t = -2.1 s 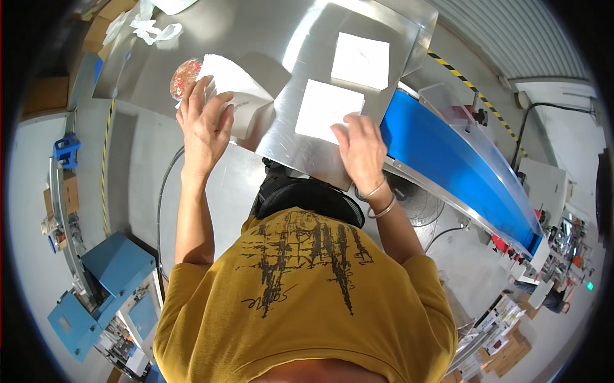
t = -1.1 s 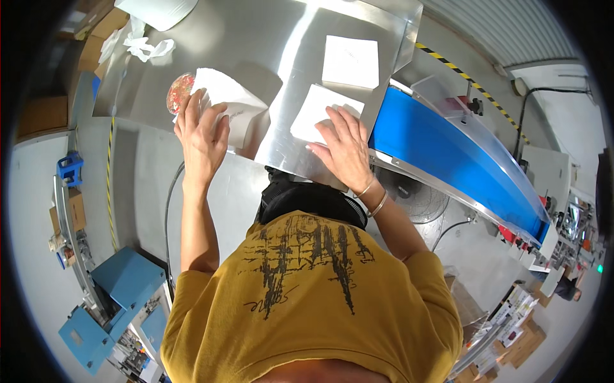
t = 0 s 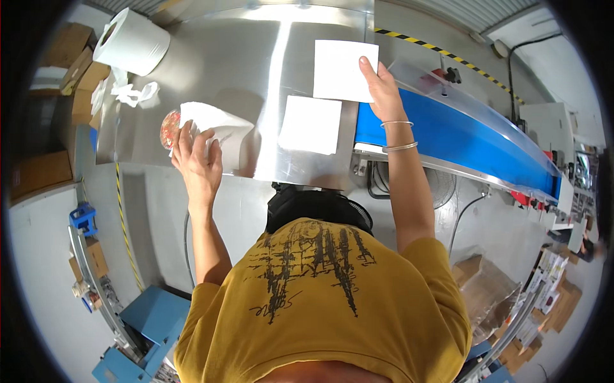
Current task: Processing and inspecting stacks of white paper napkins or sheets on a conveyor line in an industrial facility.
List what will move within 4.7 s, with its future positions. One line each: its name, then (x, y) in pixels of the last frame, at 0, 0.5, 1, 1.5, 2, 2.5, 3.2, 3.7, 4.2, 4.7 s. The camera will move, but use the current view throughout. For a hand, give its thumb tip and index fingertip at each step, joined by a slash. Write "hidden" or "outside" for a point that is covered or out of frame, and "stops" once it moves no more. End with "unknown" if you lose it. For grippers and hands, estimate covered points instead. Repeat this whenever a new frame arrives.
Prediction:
white napkin stack: (345, 71) (401, 112) (472, 137) (472, 137) (472, 137) (472, 137) hidden hidden hidden hidden
white napkin stack: (311, 124) (311, 124) (309, 123) (315, 126) (394, 117) (429, 125) (401, 119) (324, 96) (315, 104) (324, 95)
right hand: (361, 60)/(357, 57) (413, 104)/(422, 107) (323, 124)/(337, 95) (333, 118)/(339, 102) (414, 109)/(418, 101) (443, 114)/(442, 101) (422, 102)/(419, 92) (349, 84)/(349, 76) (318, 98)/(321, 67) (248, 121)/(250, 113)

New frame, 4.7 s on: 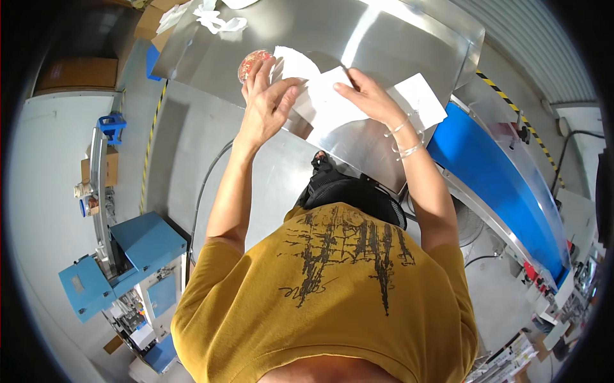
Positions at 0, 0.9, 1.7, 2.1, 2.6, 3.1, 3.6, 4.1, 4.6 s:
white napkin stack: (416, 103) (416, 103) (416, 103) (416, 103) (411, 92) (412, 95) (411, 103) (410, 105) (443, 125)
white napkin stack: (334, 100) (414, 155) (387, 152) stops
left hand: (296, 92)/(298, 82) (285, 92)/(290, 79) stops
right hand: (333, 92)/(335, 86) (425, 140)/(422, 140) (401, 146)/(404, 146) (425, 145)/(437, 135) (404, 122)/(409, 108) (398, 107)/(412, 99) (413, 105)/(422, 104) (426, 106)/(433, 107) (459, 130)/(472, 129)

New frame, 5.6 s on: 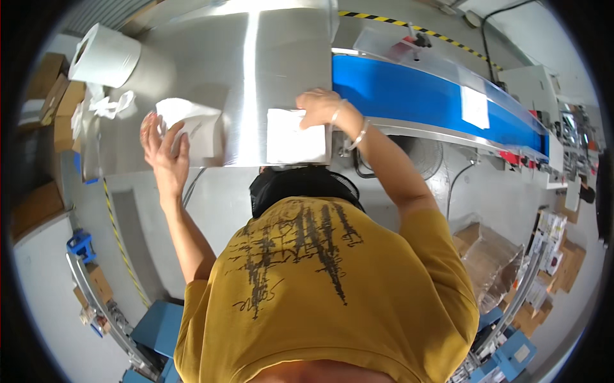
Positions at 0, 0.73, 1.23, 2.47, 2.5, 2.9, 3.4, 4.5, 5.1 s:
white napkin stack: (296, 135) (377, 84) (366, 83) (436, 98) (436, 98) (436, 98) (436, 98) hidden hidden
white napkin stack: hidden hidden hidden hidden hidden (188, 126) (383, 85) (498, 116) (498, 116)
white napkin stack: hidden hidden hidden hidden hidden hidden hidden (228, 109) (445, 98)
white napkin stack: (187, 125) (187, 125) (187, 125) (187, 125) (187, 125) (187, 125) (187, 125) (172, 119) (230, 123)
left hand: (182, 136)/(181, 124) (181, 138)/(179, 125) (176, 138)/(176, 126) (190, 141)/(181, 120) (190, 141)/(182, 121) (192, 139)/(187, 125) (169, 141)/(168, 121) (175, 133)/(161, 118) (222, 129)/(217, 108)
right hand: (304, 126)/(303, 110) (393, 85)/(398, 82) (388, 86)/(382, 76) (286, 99)/(285, 74) (263, 109)/(259, 83) (231, 107)/(229, 94) (389, 74)/(393, 76) (239, 96)/(248, 90) (384, 80)/(405, 67)

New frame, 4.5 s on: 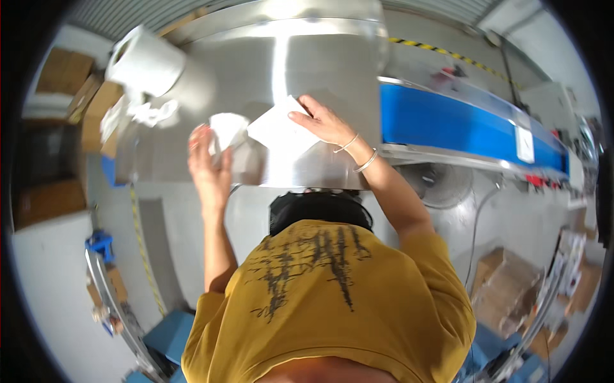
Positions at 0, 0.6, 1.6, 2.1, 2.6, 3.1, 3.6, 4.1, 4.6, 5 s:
white napkin stack: (285, 130) (478, 127) (478, 127) (478, 127) hidden hidden hidden hidden hidden hidden
white napkin stack: hidden hidden (450, 117) (522, 141) (522, 141) (522, 141) (522, 141) hidden hidden hidden
white napkin stack: (226, 134) (288, 144) (278, 140) (404, 158) (440, 156) (484, 127) (528, 145) (528, 145) hidden hidden
left hand: (227, 148)/(214, 131) (277, 149)/(274, 129) (260, 146)/(252, 128) (383, 138)/(389, 121) (428, 141)/(428, 132) (405, 137)/(403, 126) (357, 148)/(358, 143) (369, 179)/(373, 177) (394, 262)/(397, 262) (375, 344)/(384, 341)
right hand: (291, 118)/(299, 113) (424, 110)/(442, 97) (454, 106)/(458, 105) (426, 122)/(410, 114) (446, 141)/(436, 142) (492, 123)/(490, 124) (490, 165)/(502, 166) (366, 214)/(369, 216) (312, 260)/(313, 258) (320, 331)/(318, 330)

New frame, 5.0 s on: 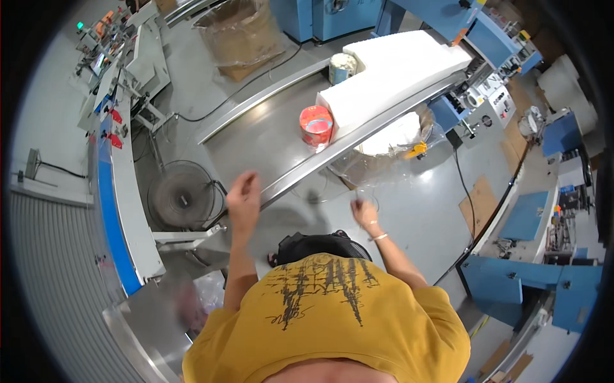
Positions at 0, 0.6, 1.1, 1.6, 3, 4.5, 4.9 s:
red can: (316, 126) (290, 100) (285, 104) (286, 98) stops
long row of white napkins: (360, 101) (375, 93) (380, 94) (397, 78) (400, 76) (293, 130) (288, 132)
left hand: (255, 180)/(251, 172) (317, 121)/(307, 116) (330, 110)/(310, 117) stops
right hand: (350, 205)/(352, 206) (344, 129)/(340, 119) (433, 92)/(435, 86) (432, 88)/(434, 77) (430, 89)/(432, 80) (333, 96)/(329, 93) (285, 105)/(296, 81)

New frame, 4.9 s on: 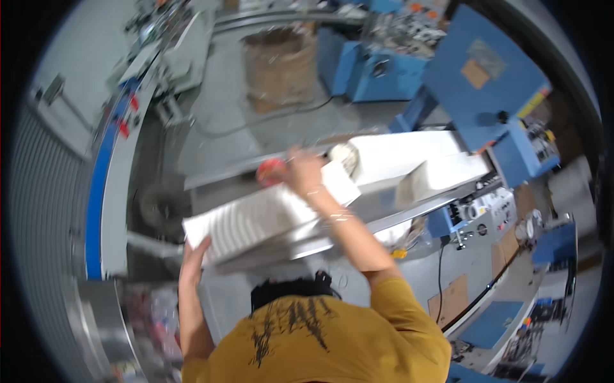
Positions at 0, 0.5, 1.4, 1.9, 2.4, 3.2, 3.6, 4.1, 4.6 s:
red can: (272, 173) (355, 157) (412, 183) (412, 183) (412, 183) hidden hidden hidden hidden
long row of white napkins: (264, 214) (266, 207) (271, 216) (258, 210) (258, 211) (116, 328) (120, 350) (117, 350) (113, 332)
left hand: (207, 239)/(198, 229) (202, 236)/(194, 226) (210, 237)/(204, 230) (217, 229)/(213, 213) (212, 241)/(204, 222) (127, 362)/(127, 358) (140, 377)/outside (127, 362)/(141, 354) (123, 315)/(123, 296)
right hand: (274, 178)/(294, 156) (345, 168)/(369, 138) (340, 175)/(339, 178) (311, 195)/(318, 185) (311, 204)/(314, 185) (105, 290)/(107, 279) (91, 317)/(91, 302) (97, 353)/(88, 345) (122, 371)/(126, 381)

